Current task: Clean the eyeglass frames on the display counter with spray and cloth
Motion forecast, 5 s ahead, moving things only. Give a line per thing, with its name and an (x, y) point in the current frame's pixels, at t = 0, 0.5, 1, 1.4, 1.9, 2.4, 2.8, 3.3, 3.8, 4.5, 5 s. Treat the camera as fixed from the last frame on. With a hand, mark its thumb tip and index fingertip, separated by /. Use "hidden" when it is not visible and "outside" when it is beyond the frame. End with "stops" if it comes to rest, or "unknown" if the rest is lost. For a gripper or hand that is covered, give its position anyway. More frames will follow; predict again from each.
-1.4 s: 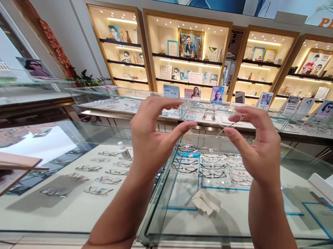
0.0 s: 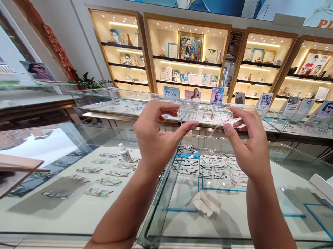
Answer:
left hand: (199, 121)/(180, 111) (195, 120)/(187, 107) (196, 121)/(186, 106) (197, 121)/(186, 108) (199, 123)/(185, 113) (194, 118)/(183, 108) (197, 117)/(182, 102) (198, 116)/(180, 100) (198, 117)/(179, 100) (200, 122)/(180, 100) (202, 123)/(182, 102)
right hand: (226, 124)/(226, 109) (229, 123)/(231, 108) (227, 124)/(231, 111) (227, 123)/(230, 110) (228, 122)/(228, 109) (225, 123)/(228, 110) (225, 123)/(227, 108) (229, 118)/(228, 106) (236, 116)/(229, 106) (237, 113)/(232, 111) (237, 114)/(233, 113)

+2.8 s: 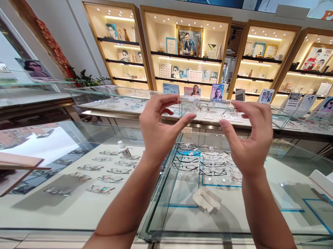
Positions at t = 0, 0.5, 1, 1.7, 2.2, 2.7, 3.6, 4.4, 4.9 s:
left hand: (196, 113)/(181, 98) (198, 112)/(178, 96) (197, 113)/(178, 95) (200, 118)/(179, 96) (202, 119)/(181, 98) (200, 122)/(179, 101) (203, 123)/(177, 102) (198, 115)/(182, 99) (202, 116)/(183, 100)
right hand: (225, 119)/(227, 104) (229, 114)/(228, 102) (237, 111)/(229, 102) (238, 109)/(232, 106) (238, 109)/(233, 108) (239, 109)/(234, 109) (232, 109)/(224, 110) (227, 116)/(224, 100) (209, 122)/(214, 112)

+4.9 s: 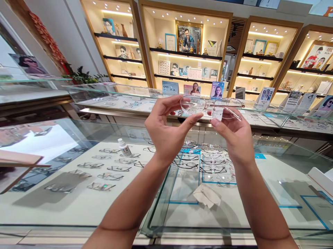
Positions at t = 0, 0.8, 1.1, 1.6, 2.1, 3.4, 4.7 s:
thin rose-gold eyeglasses: (208, 110) (204, 106) (203, 107) (203, 107) (200, 128) (179, 141) (164, 153)
left hand: (202, 114)/(184, 97) (200, 112)/(177, 95) (200, 112)/(175, 95) (192, 108)/(178, 92) (201, 124)/(204, 130) (131, 144)/(135, 145) (142, 123)/(141, 139)
right hand: (210, 119)/(215, 110) (230, 116)/(230, 97) (229, 115)/(225, 100) (227, 120)/(226, 97) (202, 131)/(196, 118) (186, 142)/(188, 145) (164, 151)/(166, 154)

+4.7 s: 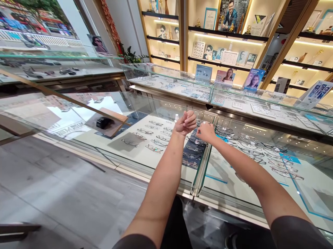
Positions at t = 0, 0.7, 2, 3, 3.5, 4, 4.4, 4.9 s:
dark-templed eyeglasses with tag: hidden (198, 133) (231, 132) (235, 135) (235, 134) (235, 135) (238, 137) (237, 137)
left hand: (187, 104)/(185, 118) (196, 110)/(188, 117) (232, 139)/(222, 139) (233, 140)/(233, 140) (226, 125)/(225, 124) (233, 137)/(227, 137) (240, 142)/(230, 143) (237, 144)/(230, 143)
right hand: (197, 133)/(198, 136) (197, 128)/(197, 133) (236, 136)/(231, 133) (238, 135)/(237, 138) (241, 137)/(243, 140) (241, 136)/(242, 139) (241, 137)/(241, 140) (239, 138)/(239, 141)

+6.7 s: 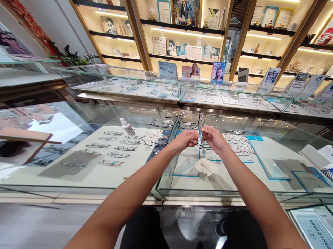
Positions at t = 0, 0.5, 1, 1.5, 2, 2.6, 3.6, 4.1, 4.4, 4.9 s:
dark-templed eyeglasses with tag: (200, 130) (200, 129) (204, 121) (210, 117) (226, 112) (225, 112) (198, 133) (198, 132) (204, 125) (203, 126)
small white spray bottle: (127, 127) (127, 127) (127, 127) (127, 127) (127, 127) (139, 113) (183, 130) (184, 132) (189, 138) (187, 135)
left hand: (203, 136)/(195, 139) (203, 135)/(196, 137) (198, 127)/(192, 130) (196, 125)/(192, 128) (133, 113)/(122, 114) (148, 110)/(145, 110) (192, 121)/(187, 135) (193, 124)/(187, 135) (201, 134)/(190, 140) (197, 129)/(189, 137)
right hand: (202, 128)/(203, 132) (202, 127)/(203, 130) (209, 122)/(210, 124) (212, 120)/(215, 122) (219, 117)/(221, 119) (215, 118)/(219, 120) (194, 135)/(199, 138) (194, 136)/(199, 139) (202, 127)/(206, 131) (201, 127)/(205, 131)

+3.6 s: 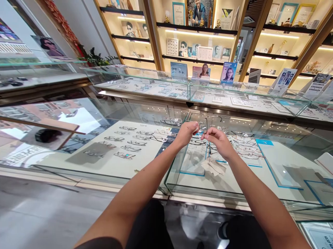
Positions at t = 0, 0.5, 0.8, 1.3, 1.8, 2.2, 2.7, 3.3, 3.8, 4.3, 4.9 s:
dark-templed eyeglasses with tag: (206, 133) (206, 132) (213, 125) (212, 126) (214, 127) (217, 122) (216, 124) (224, 118) (225, 118) (227, 118) (224, 120)
small white spray bottle: (193, 129) (193, 130) (198, 137) (195, 134) (170, 112) (145, 115) (143, 120) stops
beige cleaning cloth: (213, 167) (213, 167) (213, 167) (213, 167) (213, 167) (213, 167) (213, 167) (213, 167) (211, 166) (204, 144) (202, 134)
left hand: (200, 121)/(195, 134) (201, 123)/(195, 134) (209, 134)/(197, 139) (206, 129)/(197, 136) (178, 107)/(176, 112) (148, 113)/(147, 115) (149, 123)/(145, 118) (203, 136)/(203, 138) (214, 165)/(213, 166) (208, 130)/(197, 135) (205, 124)/(200, 125)
right hand: (202, 134)/(207, 138) (202, 135)/(207, 138) (210, 127)/(214, 131) (209, 127)/(212, 131) (210, 129)/(213, 132) (212, 128)/(216, 130) (212, 128)/(215, 131) (220, 122)/(224, 125) (219, 122)/(224, 125) (226, 120)/(228, 123) (220, 123)/(222, 126)

